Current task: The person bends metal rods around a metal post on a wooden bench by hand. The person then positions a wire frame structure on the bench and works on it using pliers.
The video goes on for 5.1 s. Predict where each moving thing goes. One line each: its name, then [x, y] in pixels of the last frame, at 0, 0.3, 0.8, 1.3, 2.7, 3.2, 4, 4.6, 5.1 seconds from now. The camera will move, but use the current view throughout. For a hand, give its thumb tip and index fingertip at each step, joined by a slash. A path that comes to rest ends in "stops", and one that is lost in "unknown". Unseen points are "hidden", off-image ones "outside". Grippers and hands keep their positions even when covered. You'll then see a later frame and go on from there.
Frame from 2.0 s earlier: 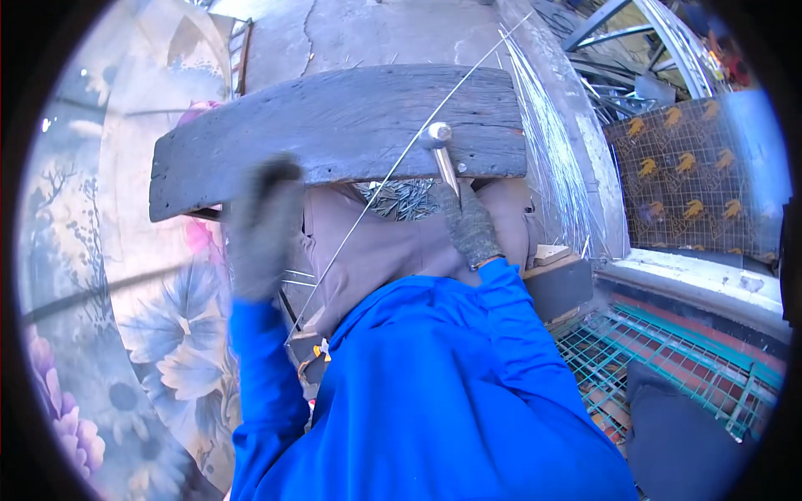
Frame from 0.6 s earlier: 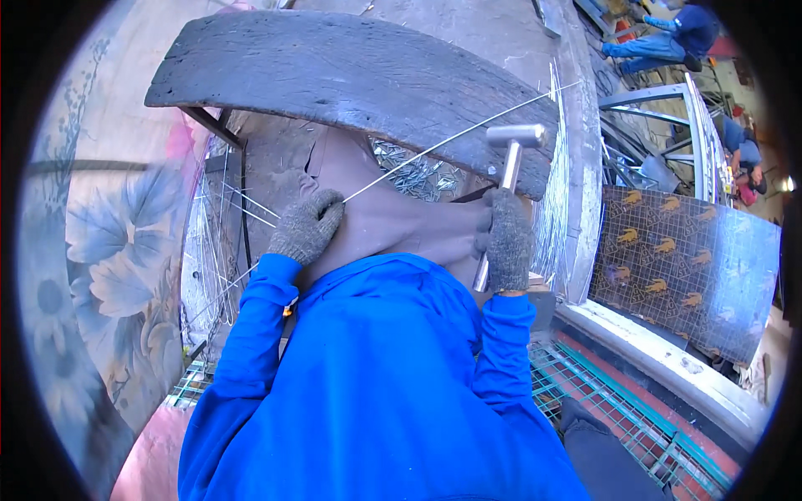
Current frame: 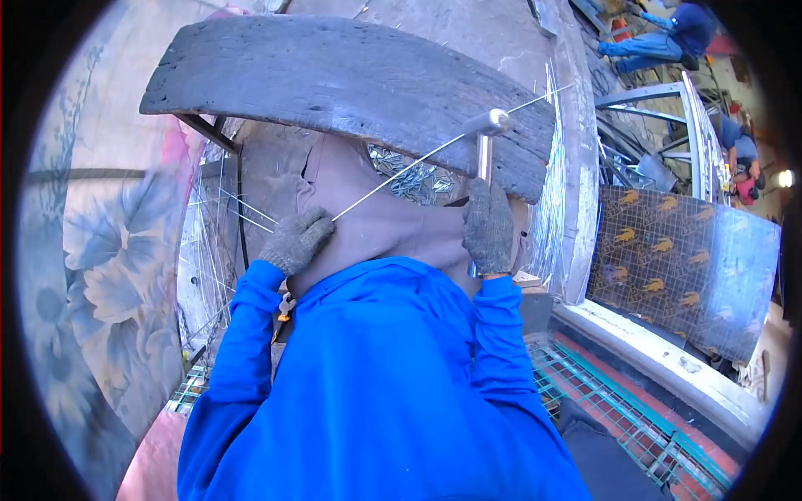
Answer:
steel hammer: [484, 169] [485, 168] [477, 181] [484, 170] [498, 166] [505, 171] [474, 183] [495, 167] [504, 159]
long thin metal rod: [388, 180] [386, 181] [383, 185] [382, 185] [372, 194] [369, 197] [371, 193] [360, 201] [357, 200]
left hand: [329, 226]/[326, 227] [319, 229]/[318, 228] [305, 241]/[301, 245] [288, 253]/[291, 254] [260, 270]/[258, 278] [245, 277]/[243, 290] [241, 279]/[239, 291] [223, 297]/[222, 304] [207, 305]/[206, 313]
right hand: [464, 209]/[472, 183] [473, 204]/[483, 178] [465, 208]/[478, 192] [466, 206]/[479, 185] [498, 195]/[501, 174] [494, 196]/[498, 185] [467, 226]/[477, 195] [479, 191]/[485, 179] [499, 174]/[499, 175]

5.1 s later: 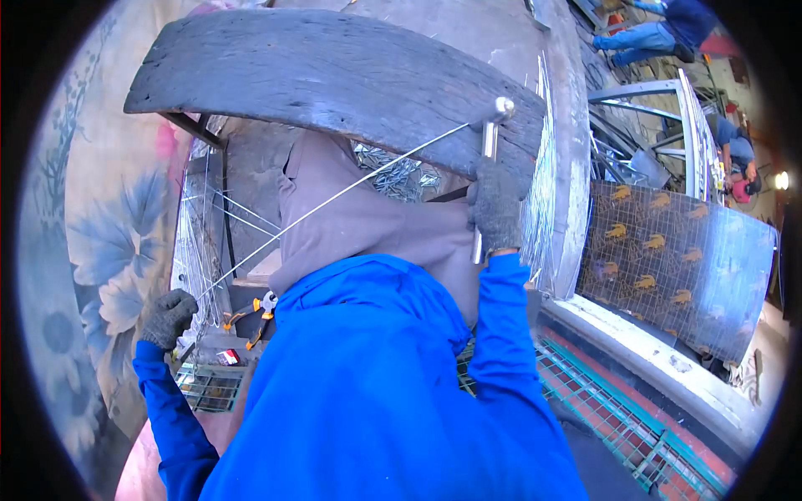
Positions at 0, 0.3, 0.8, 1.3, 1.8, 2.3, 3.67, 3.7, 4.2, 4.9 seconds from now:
steel hammer: [489, 153] [496, 145] [518, 136] [509, 128] [525, 136] [511, 129] [477, 153] [479, 156] [485, 155] [487, 145]
long thin metal rod: [338, 195] [339, 195] [340, 194] [339, 196] [342, 189] [344, 187] [343, 182] [344, 181] [350, 180] [352, 180]
left hand: [191, 304]/[191, 312] [190, 307]/[190, 314] [193, 307]/[192, 313] [197, 308]/[197, 315] [202, 303]/[201, 308] [202, 306]/[201, 311] [215, 295]/[213, 299] [217, 293]/[215, 297] [228, 289]/[224, 293] [234, 284]/[230, 285]
right hand: [483, 169]/[484, 169] [501, 153]/[491, 166] [511, 153]/[499, 158] [490, 147]/[491, 149] [516, 156]/[508, 158] [497, 169]/[496, 143] [469, 199]/[467, 175] [470, 200]/[467, 178] [478, 192]/[472, 196] [472, 184]/[478, 152]

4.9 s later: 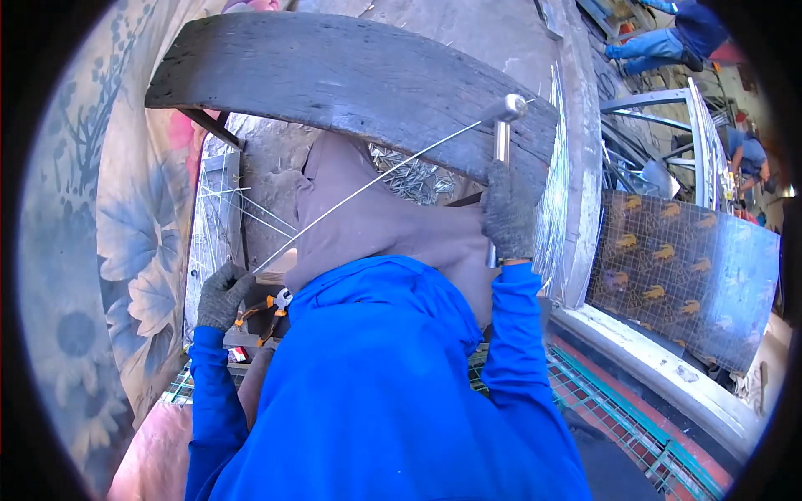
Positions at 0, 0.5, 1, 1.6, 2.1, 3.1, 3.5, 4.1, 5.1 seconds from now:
steel hammer: [501, 153] [497, 176] [483, 153] [471, 190] [491, 168] [496, 189] [500, 168] [496, 179] [485, 158]
long thin metal rod: [370, 184] [378, 177] [378, 180] [387, 174] [384, 179] [383, 181] [384, 180] [381, 181] [375, 174]
left hand: [249, 280]/[245, 281] [259, 274]/[254, 275] [261, 277]/[255, 278] [283, 253]/[277, 255] [281, 260]/[274, 260] [270, 263]/[263, 263] [272, 261]/[263, 260] [265, 264]/[255, 265] [261, 269]/[252, 268]
right hand: [486, 191]/[492, 160] [484, 218]/[488, 182] [482, 186]/[488, 155] [459, 228]/[463, 204] [479, 199]/[481, 191] [476, 231]/[486, 202] [486, 213]/[490, 181] [475, 221]/[484, 192] [477, 201]/[481, 169]

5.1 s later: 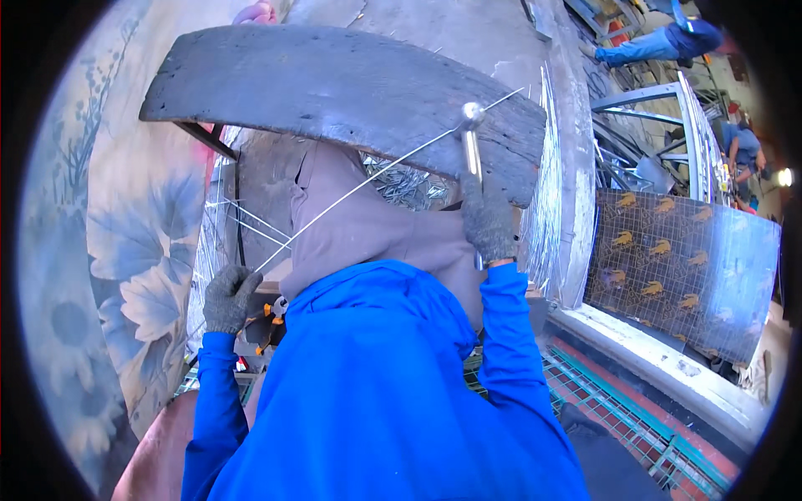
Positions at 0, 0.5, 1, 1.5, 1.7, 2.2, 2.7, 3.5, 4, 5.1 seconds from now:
steel hammer: [474, 163] [472, 179] [478, 150] [480, 171] [481, 195] [474, 145] [515, 149] [488, 168] stops
long thin metal rod: [366, 183] [366, 179] [367, 181] [364, 183] [362, 190] [366, 192] [361, 196] [420, 171] [428, 169] [525, 152]
left hand: [257, 280]/[248, 279] [256, 276]/[256, 282] [256, 278]/[255, 285] [252, 280]/[251, 288] [247, 292]/[250, 298] [249, 300]/[250, 301] [241, 303]/[243, 312] [460, 148]/[456, 126] [377, 267]/[384, 270] [554, 139]/[560, 152]
right hand: [468, 206]/[470, 174] [460, 223]/[464, 196] [462, 185]/[473, 163] [462, 209]/[469, 184] [459, 231]/[468, 210] [466, 194]/[467, 163] [501, 175]/[495, 180] [482, 183]/[473, 182] [484, 182]/[468, 184] [481, 180]/[464, 177]

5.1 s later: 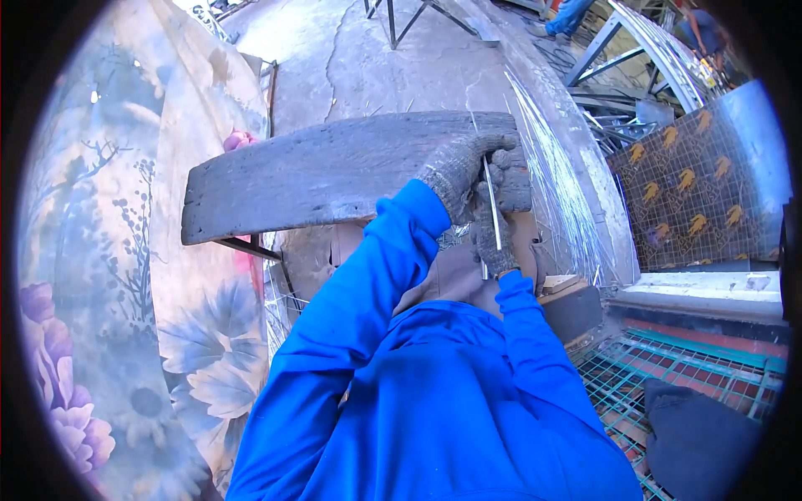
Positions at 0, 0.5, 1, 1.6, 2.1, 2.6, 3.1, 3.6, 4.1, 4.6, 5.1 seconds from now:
steel hammer: [480, 194] [478, 195] [481, 189] [482, 187] [473, 159] [453, 185] [459, 182] [484, 191] [477, 194] stops
long thin metal rod: [485, 163] [476, 163] [403, 209] [400, 220] [400, 223] [402, 219] [401, 217] [398, 221] [468, 173] [477, 163] [426, 192]
left hand: [501, 139]/[515, 146] [487, 137]/[504, 144] [379, 280]/[387, 283] [340, 338]/[336, 335] [336, 335]/[333, 324] [333, 333]/[330, 323] [329, 329]/[327, 321] [373, 277]/[384, 267] [466, 148]/[479, 153] [471, 135]/[492, 139] [430, 214]/[437, 205]
right hand: [479, 204]/[467, 208] [481, 203]/[472, 217] [479, 212]/[474, 206] [478, 222]/[477, 197] [474, 184]/[467, 189] [452, 209]/[461, 203] [467, 219]/[464, 199] [478, 210]/[480, 218] [466, 217]/[478, 211] [463, 219]/[475, 214] [466, 212]/[474, 216]

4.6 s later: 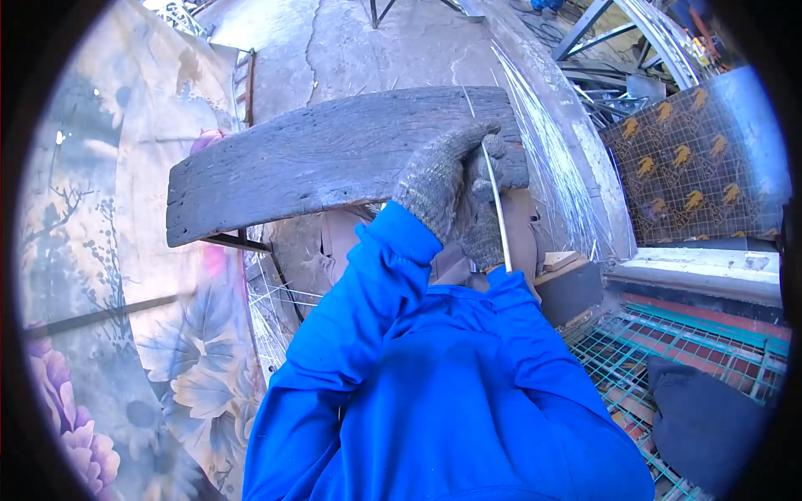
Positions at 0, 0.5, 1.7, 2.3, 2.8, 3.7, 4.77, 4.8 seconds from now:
steel hammer: [470, 180] [469, 182] [471, 178] [460, 161] [474, 145] [467, 135] [480, 111] [481, 109]
long thin metal rod: [486, 155] [426, 187] [389, 212] [384, 231] [382, 232] [377, 214] stops
left hand: [479, 124]/[503, 129] [433, 213]/[439, 200] [294, 391]/[292, 385] [286, 403]/[284, 398] [284, 406]/[283, 400] [277, 414]/[275, 408] [276, 435]/[272, 426] [276, 435]/[271, 426]
right hand: [459, 206]/[470, 199] [464, 200]/[470, 202] [461, 204]/[458, 210] [465, 189]/[466, 177] [473, 176]/[475, 180] [471, 150]/[478, 161] [476, 120]/[488, 132] [475, 121]/[488, 133]

